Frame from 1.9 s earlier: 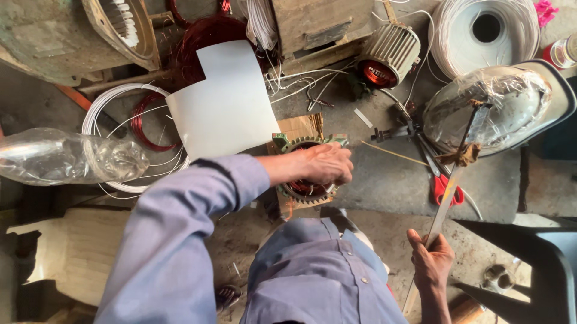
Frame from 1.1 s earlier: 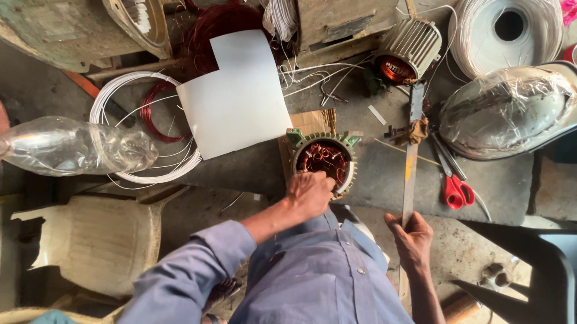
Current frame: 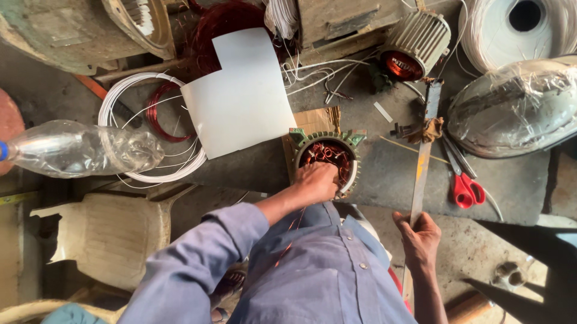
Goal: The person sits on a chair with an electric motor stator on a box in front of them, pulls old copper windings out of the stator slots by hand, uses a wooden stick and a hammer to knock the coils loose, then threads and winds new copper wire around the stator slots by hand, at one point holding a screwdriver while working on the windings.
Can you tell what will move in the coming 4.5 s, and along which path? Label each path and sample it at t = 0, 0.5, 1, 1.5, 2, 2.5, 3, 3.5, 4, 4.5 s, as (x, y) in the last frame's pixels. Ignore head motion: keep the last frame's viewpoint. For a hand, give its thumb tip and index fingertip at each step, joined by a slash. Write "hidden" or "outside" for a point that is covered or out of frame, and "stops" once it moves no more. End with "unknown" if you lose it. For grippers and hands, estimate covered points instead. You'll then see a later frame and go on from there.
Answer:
long flat metal blade with rag-wrapped end: (421, 176) (423, 174) (430, 181) (432, 184) (440, 182) (439, 185) (440, 181) (476, 182) (531, 148) (462, 139)
thin copper wire lead: (296, 227) (299, 228) (302, 239) (302, 239) (302, 239) (302, 239) (302, 239) (302, 239) hidden hidden
left hand: (330, 186)/(333, 183) (347, 190)/(332, 183) (334, 182)/(334, 184) (338, 165)/(332, 166) (345, 189)/(346, 187) (331, 155)/(330, 151) (340, 173)/(335, 177) (331, 140)/(328, 148) (348, 188)/(347, 185) (331, 188)/(328, 188)
right hand: (397, 215)/(401, 221) (399, 215)/(403, 221) (402, 223)/(408, 231) (405, 225)/(410, 231) (412, 216)/(416, 222) (412, 219)/(418, 225) (412, 216)/(417, 223) (440, 207)/(441, 217) (474, 156)/(449, 157) (401, 161)/(395, 163)

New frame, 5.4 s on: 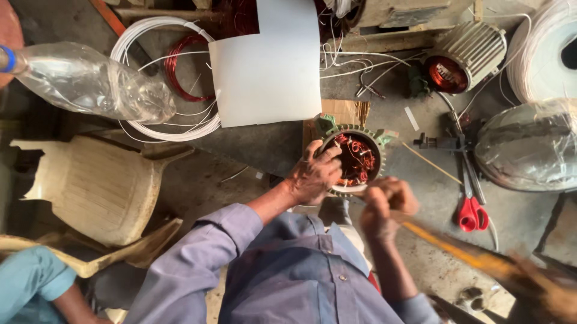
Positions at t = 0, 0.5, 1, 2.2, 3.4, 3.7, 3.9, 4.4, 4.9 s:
long flat metal blade with rag-wrapped end: (451, 249) (424, 254) (421, 198) (465, 215) (428, 170) (449, 176) outside (423, 166) (435, 210)
small white insulation paper piece: (350, 189) (350, 189) (350, 189) (350, 189) (357, 184) (360, 183) (366, 183) (284, 173) (285, 130)
left hand: (332, 185)/(339, 169) (323, 183)/(346, 164) (330, 175)/(336, 174) (347, 187)/(355, 180) (348, 182)/(360, 164) (348, 179)/(360, 161) (353, 191)/(356, 174) (269, 180)/(268, 177) (303, 157)/(297, 150)
right hand: (380, 187)/(386, 199) (387, 191)/(383, 201) (391, 150)/(386, 166) (403, 182)/(401, 193) (377, 159)/(379, 165) (381, 161)/(382, 162) (489, 180)/(490, 193) (410, 180)/(424, 173) (351, 178)/(345, 160)

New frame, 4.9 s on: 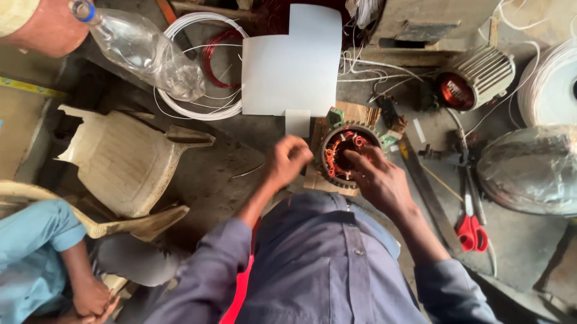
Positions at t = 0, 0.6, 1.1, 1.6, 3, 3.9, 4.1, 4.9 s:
thin copper wire lead: hidden (328, 159) (334, 158) hidden (329, 158) (343, 163) (340, 163) (338, 170)
left hand: (310, 151)/(306, 146) (320, 157)/(325, 161) (326, 148)/(331, 156) (326, 156)/(329, 150) (323, 159)/(328, 148) (341, 167)/(341, 158) (343, 164)/(338, 159) (337, 164)/(336, 160)
right hand: (351, 174)/(348, 156) (387, 151)/(395, 141) (349, 152)/(348, 150) (407, 176)/(421, 174) (353, 163)/(361, 149) (351, 166)/(356, 156) (352, 164)/(359, 154) (346, 167)/(355, 150)

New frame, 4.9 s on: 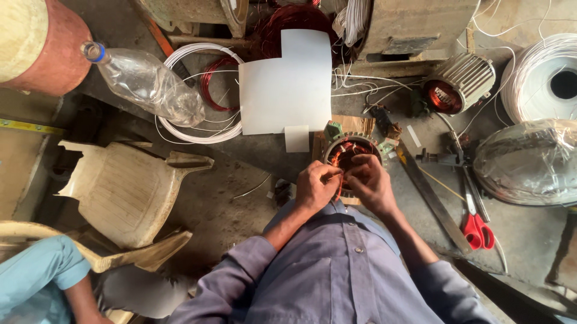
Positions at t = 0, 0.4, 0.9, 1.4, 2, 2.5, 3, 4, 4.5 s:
thin copper wire lead: (341, 180) (342, 179) (343, 176) (344, 177) (342, 181) (332, 195) (340, 192) (355, 200) (358, 200)
left hand: (339, 175)/(338, 170) (340, 177)/(338, 173) (343, 173)/(343, 169) (336, 169)/(340, 166) (335, 178)/(332, 177) (334, 189)/(335, 186) (342, 198)/(335, 193) (343, 217)/(343, 211) (342, 217)/(335, 212)
right hand: (348, 177)/(355, 160) (351, 172)/(360, 158) (360, 186)/(360, 174) (364, 211)/(356, 202) (369, 184)/(367, 178) (342, 176)/(334, 169) (349, 183)/(346, 175) (374, 188)/(374, 181) (391, 185)/(383, 173)

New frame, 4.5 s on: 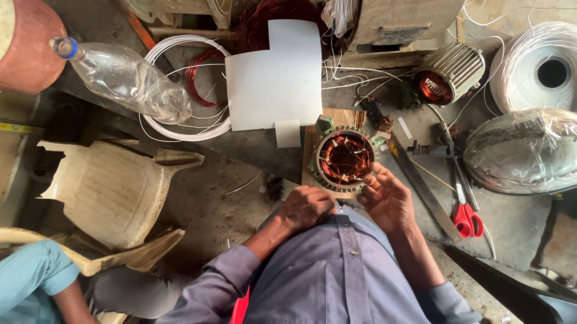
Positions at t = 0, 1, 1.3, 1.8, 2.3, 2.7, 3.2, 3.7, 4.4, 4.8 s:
thin copper wire lead: (350, 193) (364, 191) (365, 199) (367, 199) (335, 185) (336, 186) (330, 184) (331, 183) (330, 186) (325, 190)
left hand: (334, 211)/(328, 206) (357, 206)/(364, 188) (364, 208)/(365, 201) (364, 208)/(370, 203) (361, 209)/(364, 204) (365, 212)/(367, 210) (367, 201)/(368, 196) (366, 205)/(371, 206) (353, 206)/(358, 210) (313, 211)/(318, 212)
right hand: (383, 177)/(375, 166) (376, 196)/(370, 192) (378, 199)/(375, 196) (388, 206)/(383, 205) (372, 206)/(372, 198) (399, 186)/(396, 185) (392, 197)/(394, 193) (363, 199)/(371, 194) (427, 186)/(422, 188) (473, 188)/(470, 190)

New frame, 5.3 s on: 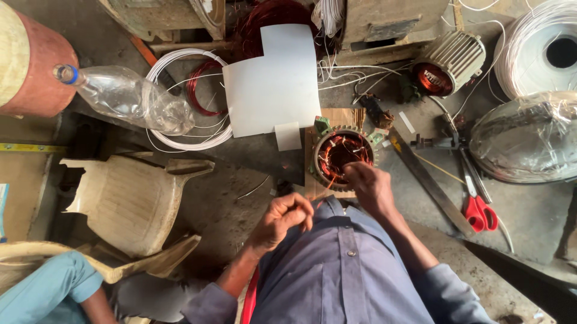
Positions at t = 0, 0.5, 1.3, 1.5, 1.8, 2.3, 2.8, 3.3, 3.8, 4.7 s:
thin copper wire lead: (328, 187) (313, 196) (317, 206) (318, 201) (319, 192) (320, 178) (322, 162) (312, 173) (320, 181) (330, 192)
left hand: (304, 213)/(310, 215) (299, 209)/(304, 207) (283, 267)/(286, 259) (287, 259)/(285, 252) (259, 236)/(263, 216) (287, 173)/(286, 161) (319, 156)/(320, 158) (303, 169)/(307, 171) (282, 162)/(279, 159) (330, 196)/(329, 195)
right hand: (349, 169)/(347, 166) (302, 146)/(299, 135) (330, 171)/(324, 167) (352, 121)/(350, 116) (401, 105)/(398, 108) (432, 168)/(430, 165) (416, 206)/(415, 201) (370, 199)/(372, 191) (342, 202)/(338, 186) (342, 210)/(334, 200)

